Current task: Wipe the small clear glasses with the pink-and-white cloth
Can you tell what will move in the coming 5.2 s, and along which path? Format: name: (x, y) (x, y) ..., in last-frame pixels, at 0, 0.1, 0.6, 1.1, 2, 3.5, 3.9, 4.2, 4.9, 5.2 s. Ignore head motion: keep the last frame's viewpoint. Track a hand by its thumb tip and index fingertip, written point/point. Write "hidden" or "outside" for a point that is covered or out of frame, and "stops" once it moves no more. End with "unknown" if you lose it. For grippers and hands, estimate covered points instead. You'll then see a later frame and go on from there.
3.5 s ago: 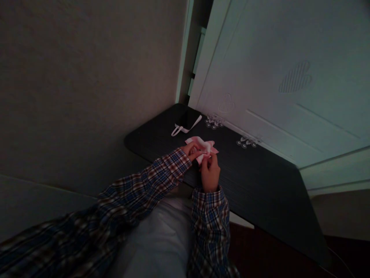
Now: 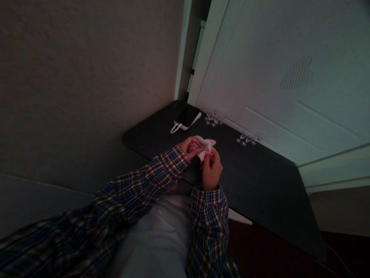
left hand: (202, 151)/(199, 147) (203, 151)/(198, 146) (202, 150)/(198, 150) (203, 152)/(198, 147) (202, 149)/(198, 154) (202, 151)/(199, 149) stops

